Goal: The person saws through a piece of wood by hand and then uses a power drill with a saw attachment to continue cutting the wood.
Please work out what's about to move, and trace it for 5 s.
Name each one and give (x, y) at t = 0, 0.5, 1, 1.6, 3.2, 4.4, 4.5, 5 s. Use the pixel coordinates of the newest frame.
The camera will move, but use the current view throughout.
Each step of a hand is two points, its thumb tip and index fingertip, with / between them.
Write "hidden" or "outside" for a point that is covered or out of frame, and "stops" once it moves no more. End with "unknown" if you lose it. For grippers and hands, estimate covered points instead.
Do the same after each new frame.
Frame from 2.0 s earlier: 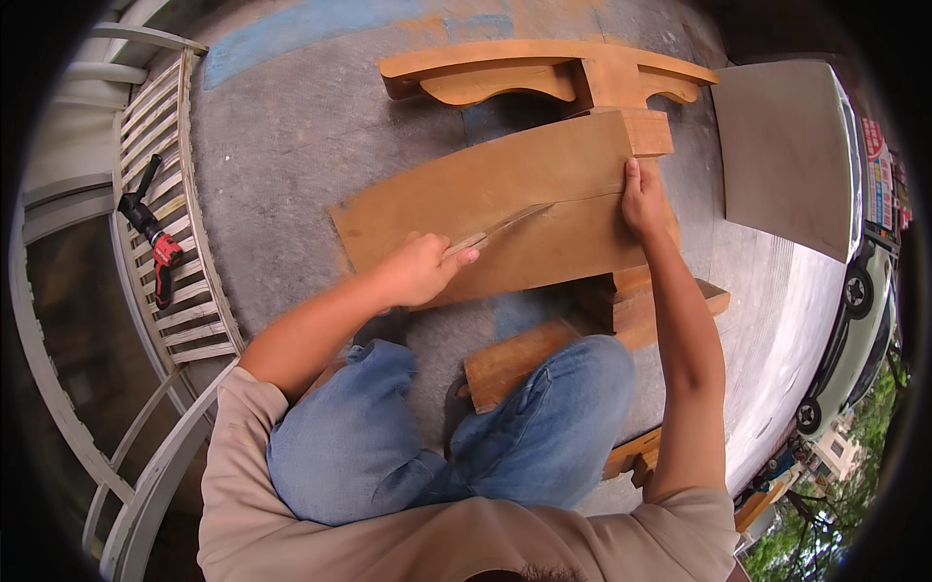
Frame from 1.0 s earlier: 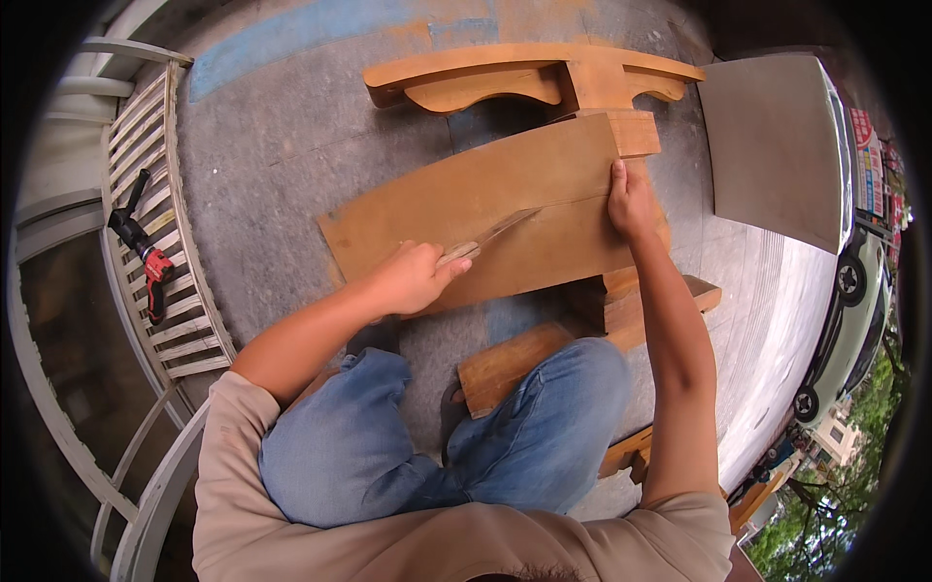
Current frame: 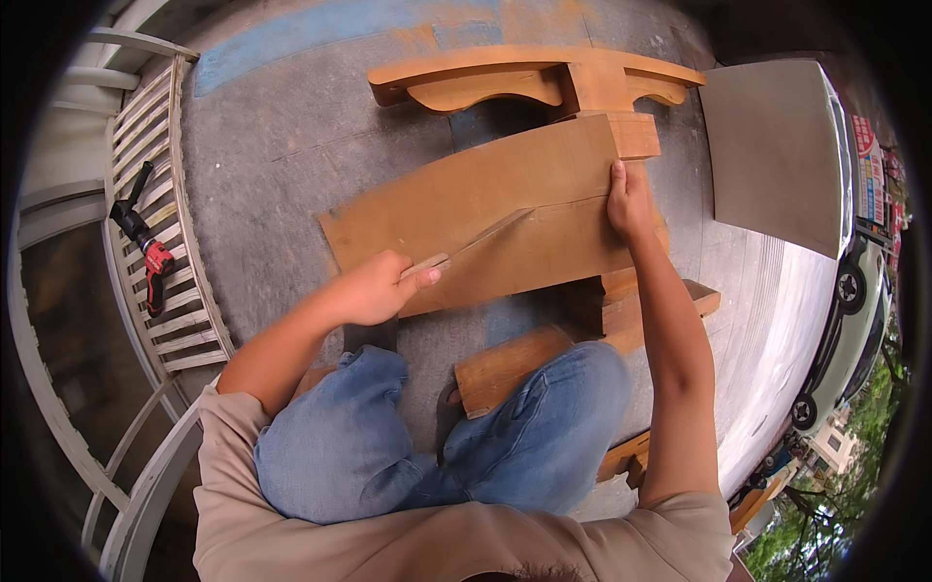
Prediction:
hand saw with wooden handle: (443, 259) (472, 250) (431, 262) (438, 262) (466, 252) (430, 260) (433, 266) (455, 249)
left hand: (439, 271)/(407, 295) (462, 263)/(425, 285) (425, 273)/(391, 297) (426, 276)/(394, 299) (454, 265)/(418, 288) (434, 276)/(408, 289) (432, 273)/(405, 293) (450, 264)/(416, 290)

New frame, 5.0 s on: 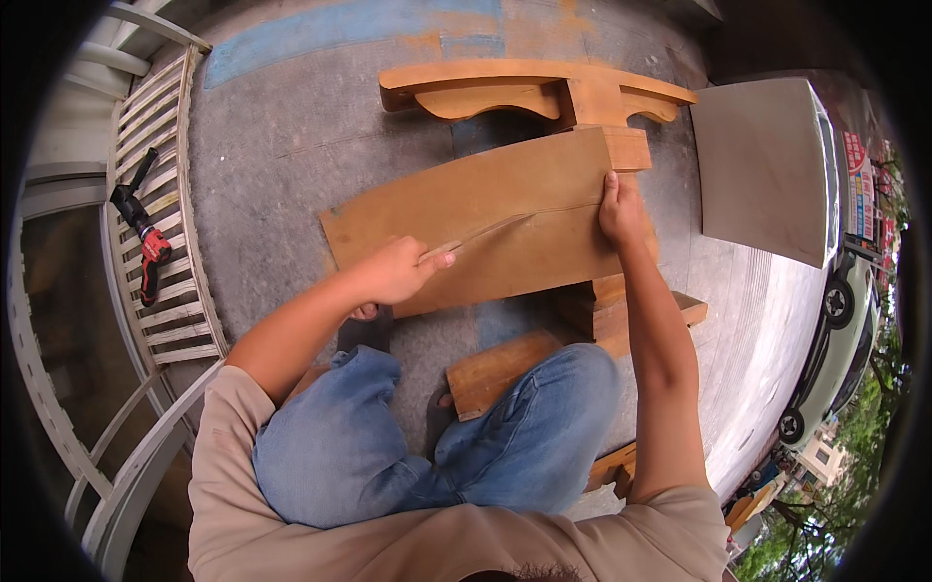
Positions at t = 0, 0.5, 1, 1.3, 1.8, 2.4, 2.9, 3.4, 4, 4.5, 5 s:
hand saw with wooden handle: (453, 246) (453, 253) (433, 264) (440, 256) (447, 248) (464, 250) (429, 262) (472, 248) (424, 260) (442, 259) (431, 259)
left hand: (448, 260)/(413, 285) (444, 261)/(412, 284) (434, 268)/(401, 289) (442, 261)/(412, 279) (448, 261)/(416, 278) (457, 259)/(422, 277) (429, 266)/(396, 289) (462, 260)/(423, 281) (405, 280)/(379, 285) (419, 270)/(395, 272) (407, 280)/(379, 283)

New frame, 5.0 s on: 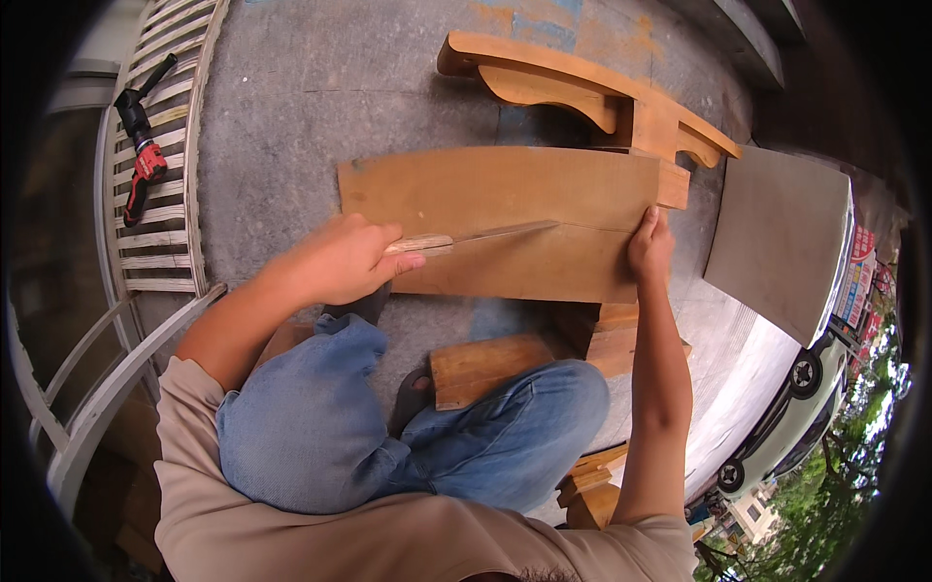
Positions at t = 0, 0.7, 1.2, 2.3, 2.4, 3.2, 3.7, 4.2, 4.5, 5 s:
hand saw with wooden handle: (449, 242) (481, 235) (463, 235) (261, 124) (256, 116) (252, 105) stops
red and black drill with saw attachment: (144, 144) (144, 144) (144, 144) (144, 144) (144, 144) (142, 142) (141, 137) (116, 120) (296, 147) (381, 213)
left hand: (424, 262)/(389, 256) (449, 251)/(415, 248) (436, 247)/(406, 246) (262, 162)/(246, 161) (256, 157)/(239, 154) (158, 186)/(138, 166) (147, 181)/(129, 167) (127, 203)/(120, 200) (235, 217)/(242, 195) (323, 234)/(333, 222)
right hand: (652, 205)/(646, 210) (653, 207)/(644, 217) (651, 204)/(641, 215) (657, 207)/(648, 210) (652, 202)/(645, 205) (659, 215)/(648, 210) (651, 210)/(643, 216) (608, 268)/(626, 263) (613, 272)/(634, 272) (465, 296)/(477, 292)

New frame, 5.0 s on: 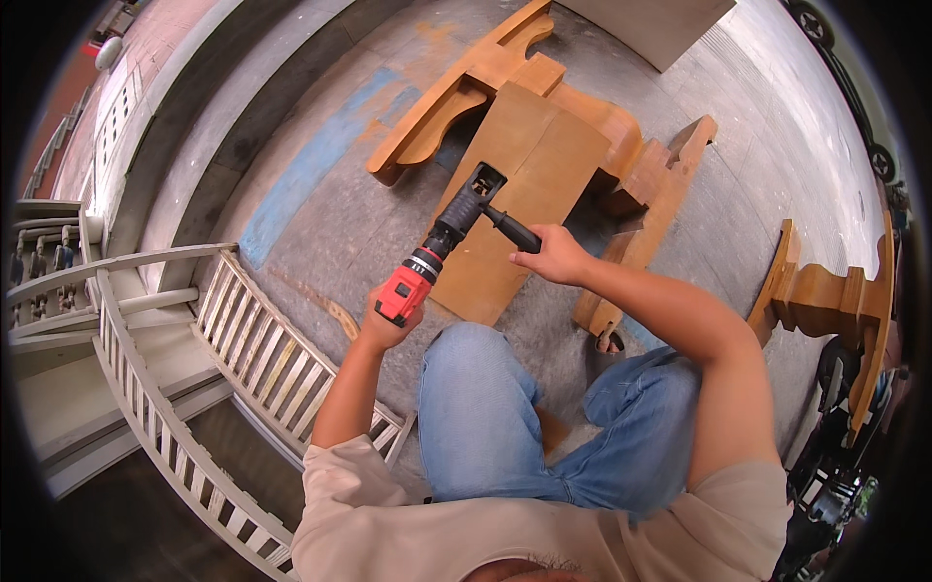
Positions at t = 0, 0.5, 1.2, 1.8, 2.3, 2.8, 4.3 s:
red and black drill with saw attachment: (425, 263) (440, 248) (436, 253) (428, 261) (460, 194) (490, 169) (522, 188)
left hand: (420, 307)/(418, 296) (435, 293)/(435, 278) (426, 296)/(426, 289) (423, 293)/(425, 291) (452, 247)/(455, 226) (479, 215)/(484, 195) (515, 215)/(501, 218)
right hand: (513, 255)/(524, 248) (526, 237)/(539, 230) (522, 236)/(530, 225) (568, 130)/(588, 125) (571, 123)/(586, 129) (560, 143)/(578, 134) (563, 205)/(564, 206)

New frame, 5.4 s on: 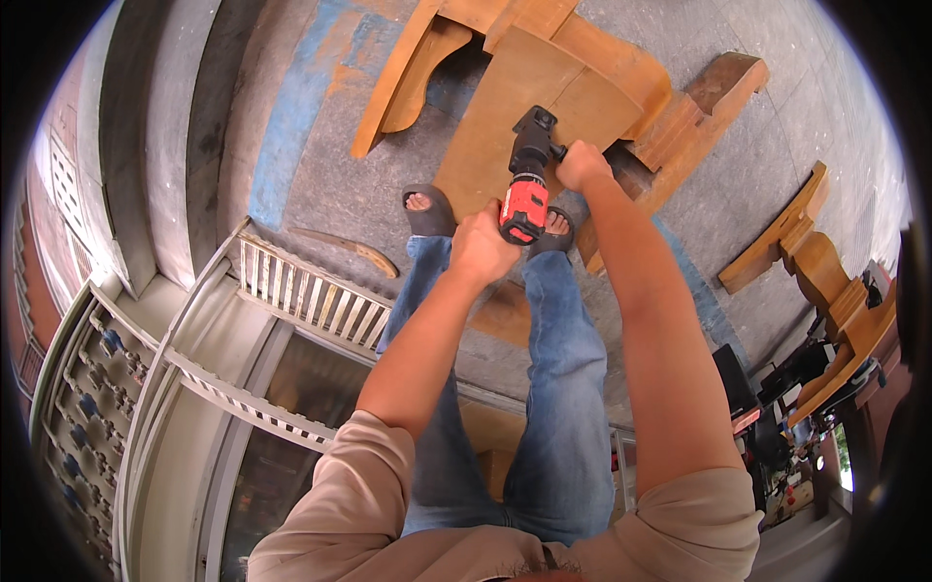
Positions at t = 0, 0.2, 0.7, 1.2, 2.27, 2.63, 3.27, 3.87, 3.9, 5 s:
red and black drill with saw attachment: (529, 180) (528, 183) (532, 182) (543, 187) (520, 189) (513, 187) stops

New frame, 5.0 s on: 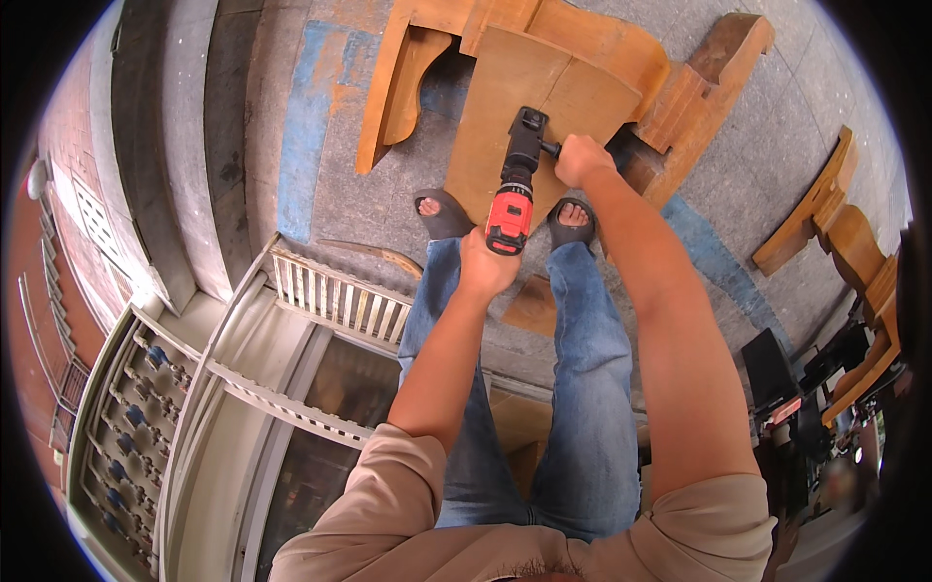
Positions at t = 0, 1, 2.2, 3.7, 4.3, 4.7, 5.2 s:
red and black drill with saw attachment: (515, 191) (522, 193) (519, 195) (567, 188) (571, 177) (526, 162) (498, 160)
left hand: (513, 241)/(506, 234) (520, 241)/(511, 236) (520, 244)/(512, 239) (541, 239)/(527, 222) (537, 244)/(528, 226) (516, 228)/(507, 217) (497, 225)/(497, 213)
right hand: (570, 164)/(570, 157) (572, 164)/(575, 157) (568, 165)/(573, 159) (587, 153)/(586, 140) (592, 145)/(593, 137) (565, 144)/(570, 138) (557, 144)/(554, 139)

